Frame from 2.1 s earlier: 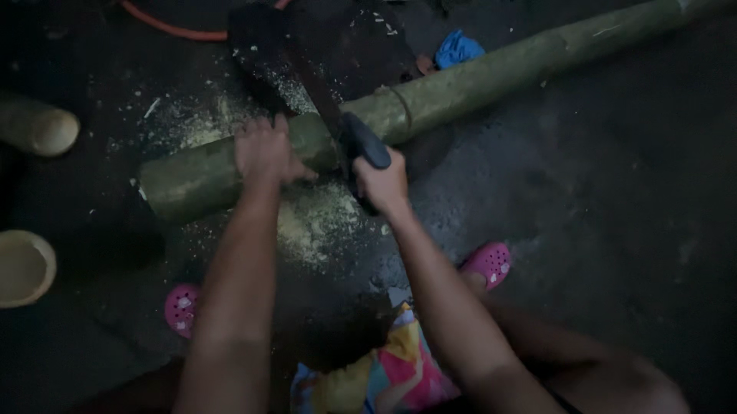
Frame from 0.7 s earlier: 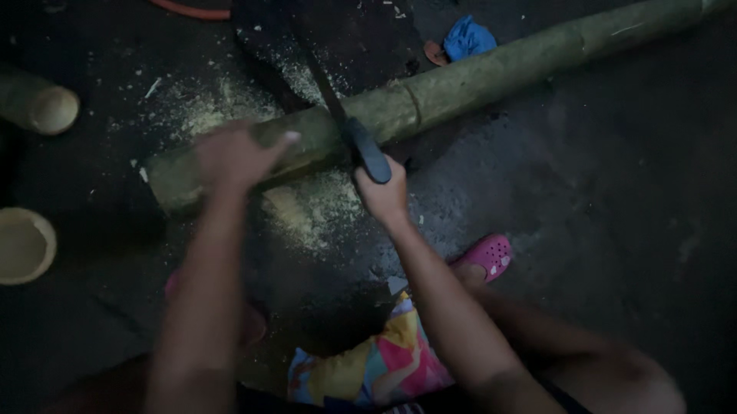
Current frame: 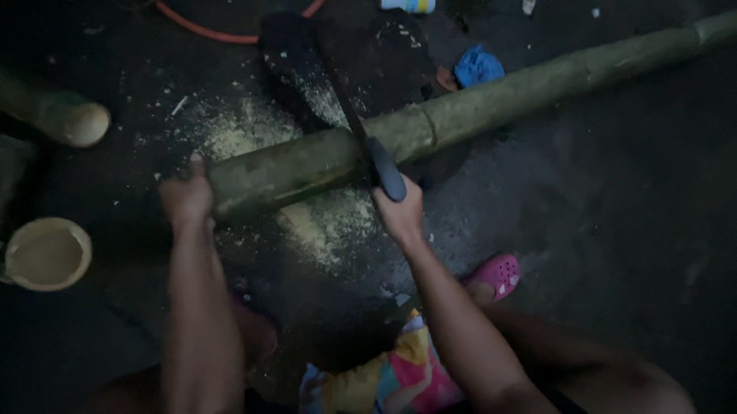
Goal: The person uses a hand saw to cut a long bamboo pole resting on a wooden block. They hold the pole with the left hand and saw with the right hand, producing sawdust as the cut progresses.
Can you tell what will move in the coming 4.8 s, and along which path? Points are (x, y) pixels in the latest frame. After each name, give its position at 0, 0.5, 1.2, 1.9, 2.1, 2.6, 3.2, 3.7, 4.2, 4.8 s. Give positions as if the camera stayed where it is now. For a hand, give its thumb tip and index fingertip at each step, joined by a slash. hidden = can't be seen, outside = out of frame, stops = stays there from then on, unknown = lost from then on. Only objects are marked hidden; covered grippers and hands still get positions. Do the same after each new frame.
hand saw with gray handle: (356, 127) (362, 124) (373, 146) (393, 183) (396, 175) (391, 185) (377, 179) (362, 131) (370, 138) (377, 156)
long green bamboo pole: (454, 116) (449, 95) (449, 97) (448, 102) (450, 95) (453, 97) (460, 98) (447, 96) stops
left hand: (202, 152)/(187, 162) (192, 124)/(184, 141) (329, 171)/(304, 105) (331, 163)/(302, 100) (331, 162)/(301, 102) (336, 166)/(304, 109) (344, 166)/(306, 113) (338, 165)/(312, 100) stops
right hand: (376, 185)/(383, 178) (378, 190)/(381, 185) (399, 207)/(404, 197) (428, 245)/(428, 241) (426, 241)/(432, 236) (417, 248)/(419, 242) (390, 260)/(405, 246) (380, 194)/(383, 184) (389, 198)/(399, 186) (398, 217)/(404, 212)

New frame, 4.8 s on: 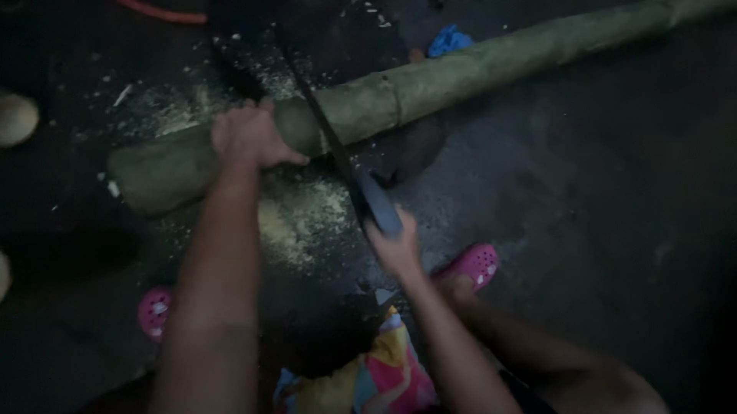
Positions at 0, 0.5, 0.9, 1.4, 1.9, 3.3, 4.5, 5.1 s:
hand saw with gray handle: (341, 155) (312, 91) (334, 148) (312, 82) (351, 178) (309, 101) (324, 130) (308, 96)
long green bamboo pole: (418, 91) (419, 89) (414, 87) (413, 76) (416, 85) (417, 91) (417, 95) (414, 81)
left hand: (304, 166)/(263, 100) (306, 168)/(262, 109) (303, 166)/(261, 100) (303, 159)/(259, 92) (304, 164)/(260, 104) (299, 170)/(261, 104) (302, 174)/(262, 115) (303, 172)/(257, 106)
right hand: (366, 220)/(372, 214) (330, 142)/(337, 135) (359, 216)/(366, 214) (333, 136)/(340, 132) (378, 246)/(383, 238) (333, 161)/(340, 153) (344, 186)/(349, 180) (339, 156)/(346, 155)

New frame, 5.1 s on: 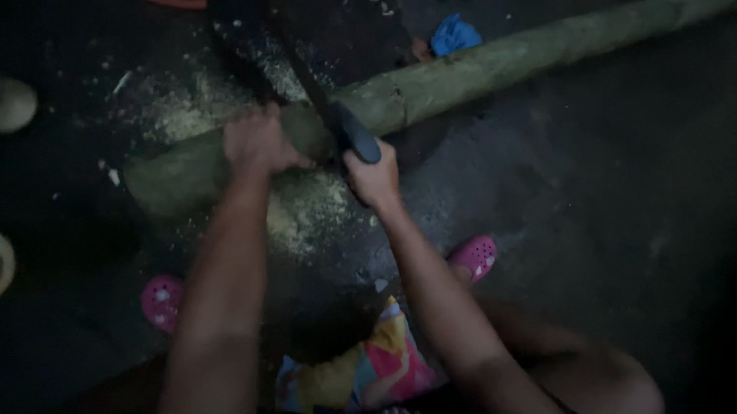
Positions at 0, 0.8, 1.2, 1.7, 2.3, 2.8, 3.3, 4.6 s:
hand saw with gray handle: (322, 103) (346, 170) (334, 154) (325, 121) (338, 120) (351, 149) (325, 80) (352, 151)
long green bamboo pole: (426, 91) (439, 122) (426, 115) (419, 98) (427, 86) stops
left hand: (316, 177)/(273, 112) (193, 178)/(159, 203) (169, 169)/(136, 193) (300, 177)/(276, 106) (308, 164)/(277, 103) (306, 162)/(274, 97) stops
right hand: (351, 163)/(358, 162) (364, 236)/(369, 228) (358, 221)/(364, 210) (354, 182)/(360, 171) (362, 187)/(369, 172) (373, 213)/(380, 208) (341, 136)/(349, 129) (378, 219)/(383, 211)

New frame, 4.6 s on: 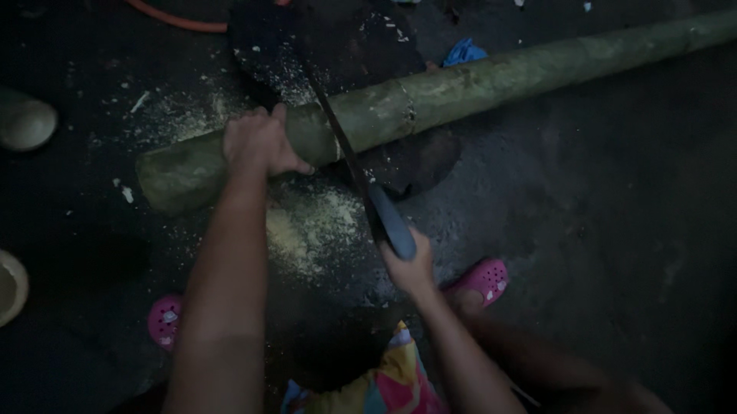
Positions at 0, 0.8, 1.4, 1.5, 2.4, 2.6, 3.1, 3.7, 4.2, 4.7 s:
hand saw with gray handle: (355, 169) (333, 125) (319, 96) (317, 85) (334, 108) (336, 111) (345, 154) (340, 143) (358, 193) (329, 128)
long green bamboo pole: (431, 99) (425, 101) (421, 88) (419, 81) (428, 71) (426, 78) (432, 107) stops
left hand: (309, 177)/(275, 113) (305, 174)/(274, 105) (306, 164)/(269, 98) (303, 160)/(266, 94) (303, 146)/(262, 88) (304, 150)/(262, 91) (309, 181)/(280, 111) (311, 184)/(281, 117) (308, 184)/(278, 125) (310, 182)/(276, 124)
right hand: (382, 240)/(386, 231) (355, 194)/(363, 179) (346, 163)/(353, 159) (343, 149)/(349, 146) (358, 168)/(364, 170) (362, 175)/(366, 180) (372, 226)/(376, 216) (369, 209)/(375, 199) (382, 272)/(388, 267) (350, 191)/(356, 178)

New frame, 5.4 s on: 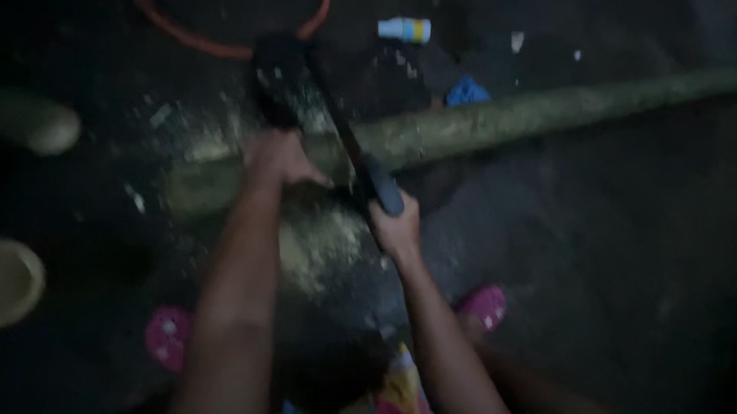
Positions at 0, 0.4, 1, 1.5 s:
hand saw with gray handle: (354, 152) (384, 223) (359, 158) (361, 190)
long green bamboo pole: (440, 132) (444, 130) (446, 137) (440, 155)
left hand: (331, 188)/(296, 139) (329, 189)/(295, 144) (334, 192)/(297, 143) (321, 191)/(285, 154)
right hand: (374, 205)/(378, 203) (408, 298)/(411, 291) (373, 215)/(377, 213) (383, 257)/(382, 260)

